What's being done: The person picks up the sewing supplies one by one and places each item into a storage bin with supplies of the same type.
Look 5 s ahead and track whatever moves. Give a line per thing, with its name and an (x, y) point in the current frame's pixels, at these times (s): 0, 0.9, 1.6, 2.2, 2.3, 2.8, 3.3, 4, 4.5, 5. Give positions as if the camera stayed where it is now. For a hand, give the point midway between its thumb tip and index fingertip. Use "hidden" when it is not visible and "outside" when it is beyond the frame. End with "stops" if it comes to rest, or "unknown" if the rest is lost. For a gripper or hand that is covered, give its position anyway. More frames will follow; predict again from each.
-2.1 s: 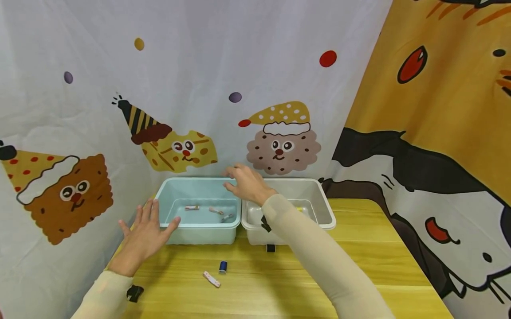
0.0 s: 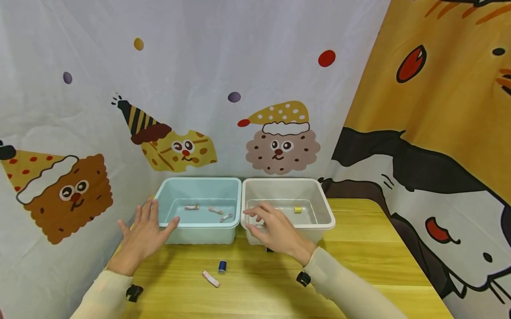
black thread spool: (269, 250) (269, 250) (273, 258) (276, 263) (275, 260) (274, 261) (271, 258) (271, 252) (271, 240) (275, 225)
right hand: (246, 221) (261, 250) (268, 257) (270, 267) (271, 267) (270, 264) (268, 261) (268, 256) (269, 244) (272, 230)

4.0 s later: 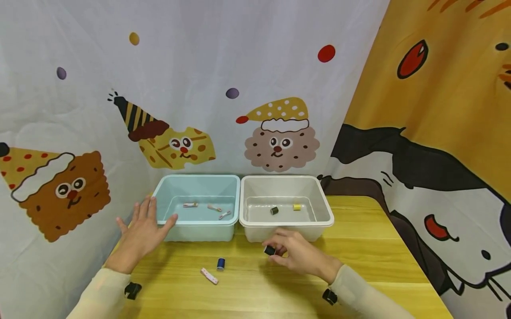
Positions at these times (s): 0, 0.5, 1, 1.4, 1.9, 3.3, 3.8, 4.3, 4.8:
black thread spool: (270, 250) (269, 238) (274, 222) (273, 213) (273, 205) (261, 184) (255, 183) (255, 214) (255, 214)
right hand: (266, 254) (267, 242) (270, 228) (270, 217) (270, 208) (262, 185) stops

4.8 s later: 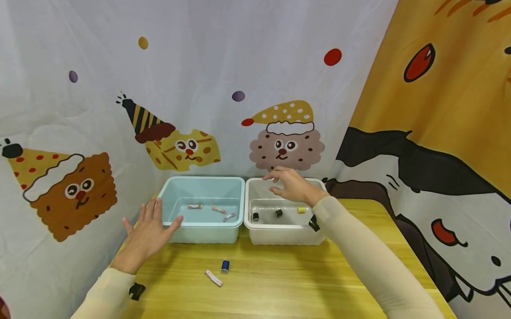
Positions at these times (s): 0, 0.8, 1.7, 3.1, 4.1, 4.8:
right hand: (267, 186) (263, 200) (244, 242) (223, 271) (224, 268) (228, 262)

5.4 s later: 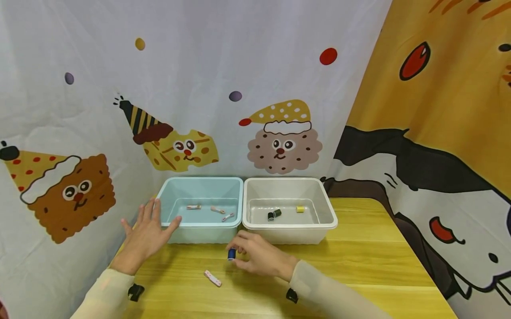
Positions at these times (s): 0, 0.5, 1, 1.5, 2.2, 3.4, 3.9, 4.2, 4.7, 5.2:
blue thread spool: (232, 254) (233, 249) (235, 238) (237, 229) (243, 218) (257, 191) (257, 185) (256, 183) (256, 183) (262, 211)
right hand: (230, 257) (232, 252) (234, 240) (235, 232) (241, 221) (256, 193) (256, 187) (256, 185) (256, 185) (258, 182)

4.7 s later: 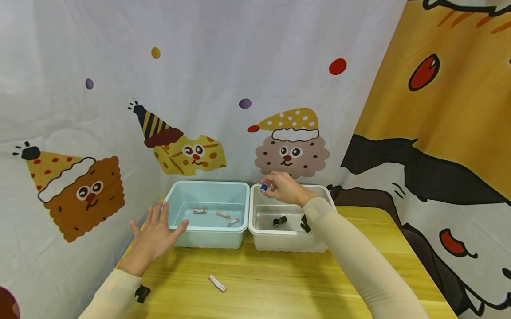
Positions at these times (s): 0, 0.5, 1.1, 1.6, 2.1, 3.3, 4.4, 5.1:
blue thread spool: (264, 188) (270, 216) stops
right hand: (263, 190) (265, 187) (265, 188) (263, 191) (266, 197) (256, 225) (233, 264) (223, 282)

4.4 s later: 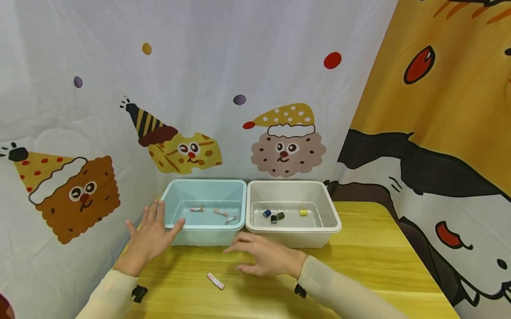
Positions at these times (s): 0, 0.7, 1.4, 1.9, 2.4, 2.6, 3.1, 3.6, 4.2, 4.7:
pale pink patterned clip: (216, 281) (216, 281) (216, 281) (216, 280) (219, 280) (220, 279) (219, 278) (218, 274) (219, 270) (216, 264)
right hand: (231, 263) (221, 280) (214, 284) (213, 286) (213, 287) (215, 285) (215, 284) (216, 280) (216, 275) (214, 269)

